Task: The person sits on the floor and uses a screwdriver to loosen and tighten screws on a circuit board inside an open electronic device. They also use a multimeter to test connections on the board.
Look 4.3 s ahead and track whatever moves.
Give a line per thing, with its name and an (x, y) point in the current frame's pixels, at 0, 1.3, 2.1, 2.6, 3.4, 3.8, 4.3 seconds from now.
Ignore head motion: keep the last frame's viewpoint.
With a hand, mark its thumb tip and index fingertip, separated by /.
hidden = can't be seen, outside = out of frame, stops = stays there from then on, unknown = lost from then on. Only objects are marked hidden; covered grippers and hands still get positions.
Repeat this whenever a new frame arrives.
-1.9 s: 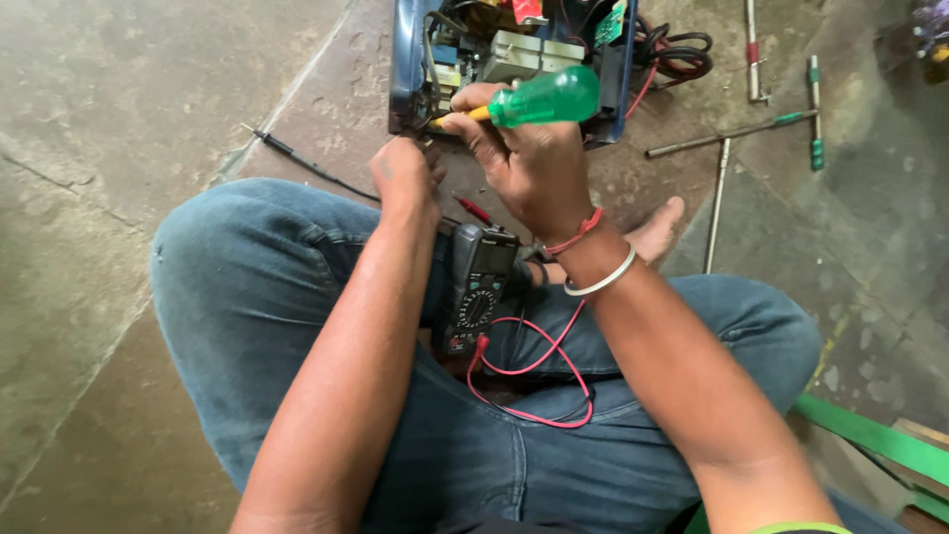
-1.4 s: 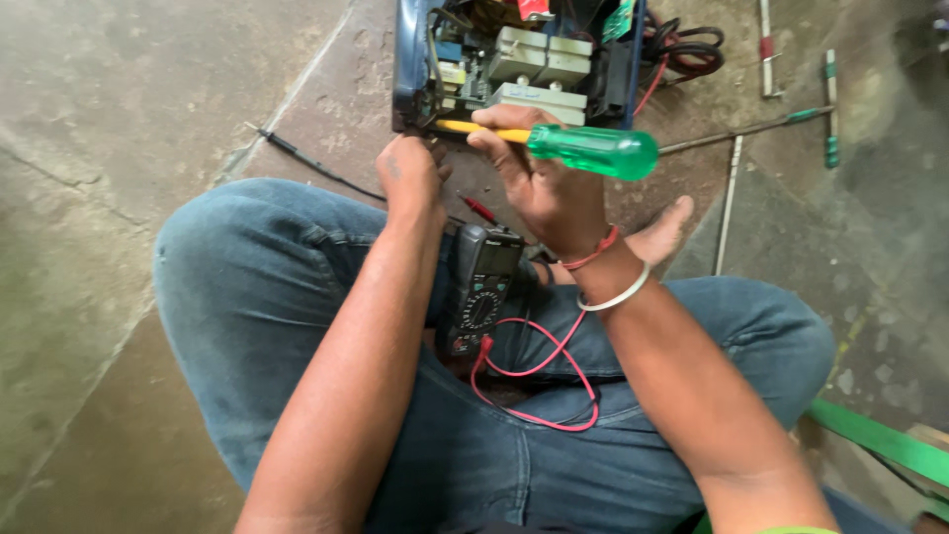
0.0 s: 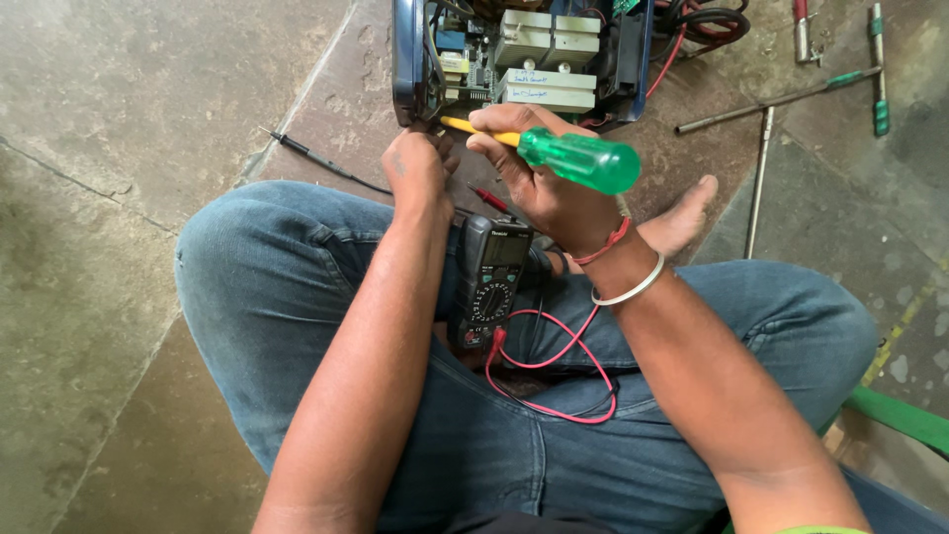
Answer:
screwdriver with green handle and yellow shaft: (543, 148) (496, 59) (503, 69) (495, 62) (453, 55) (457, 49) (465, 50)
left hand: (426, 130)/(439, 114) (460, 95)/(445, 77) (442, 100)/(445, 90) (445, 92)/(467, 63) (440, 97)/(444, 90) (448, 95)/(451, 89) (448, 99)/(446, 86)
right hand: (468, 146)/(480, 115) (453, 84)/(453, 68) (450, 96)/(456, 83) (456, 86)/(458, 73) (436, 87)/(444, 80) (428, 82)/(438, 73) (428, 85)/(446, 74)

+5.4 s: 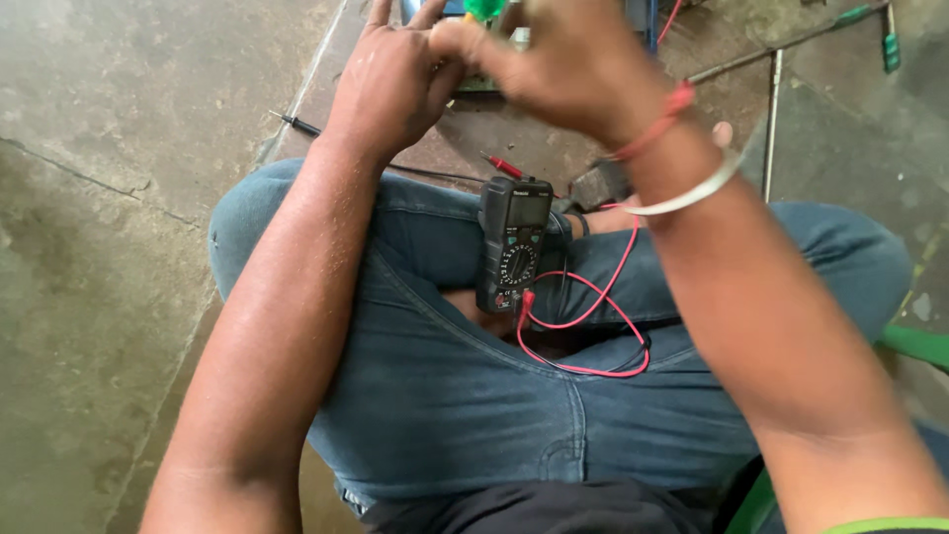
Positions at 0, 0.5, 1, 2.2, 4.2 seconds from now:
left hand: (457, 61)/(450, 72) (471, 72)/(455, 77) (478, 92)/(475, 77) (481, 91)/(472, 72) (474, 73)/(454, 56)

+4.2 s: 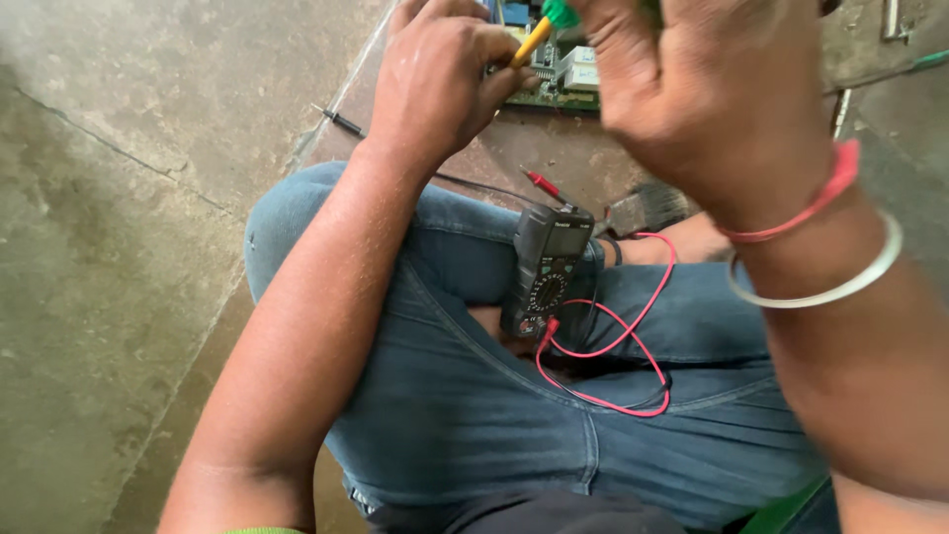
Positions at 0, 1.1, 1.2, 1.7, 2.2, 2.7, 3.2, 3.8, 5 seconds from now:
screwdriver with green handle and yellow shaft: hidden outside outside (864, 46) (885, 28) (859, 92) (858, 144) (727, 185) hidden
left hand: (532, 78)/(513, 57) outside outside outside outside (734, 62)/(738, 14) (721, 53)/(716, 34) (566, 16)/(570, 3) (641, 127)/(635, 116)

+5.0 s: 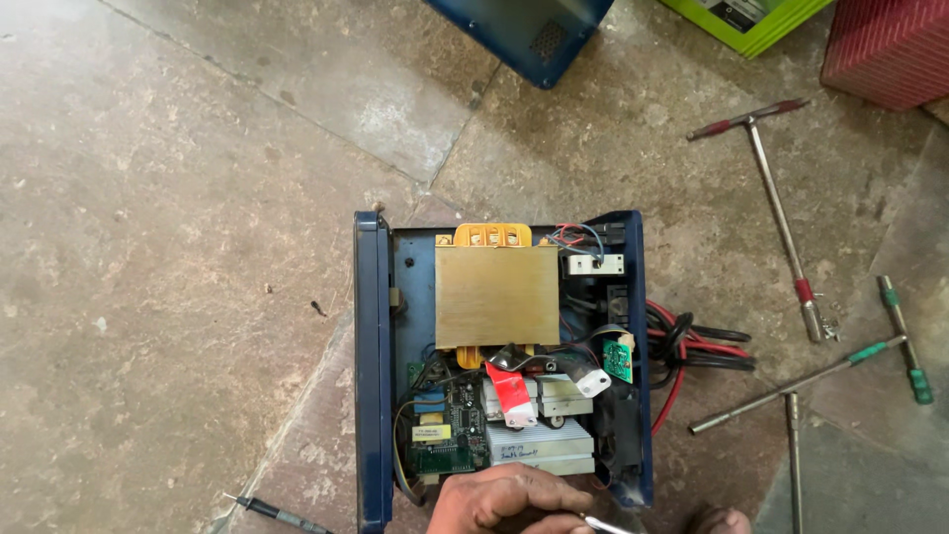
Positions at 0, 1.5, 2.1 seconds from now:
screwdriver with green handle and yellow shaft: hidden (628, 517) (771, 527)
left hand: (579, 523)/(573, 504) (576, 499)/(559, 486) (567, 500)/(553, 479)
right hand: outside outside/(753, 526) outside/(834, 523)

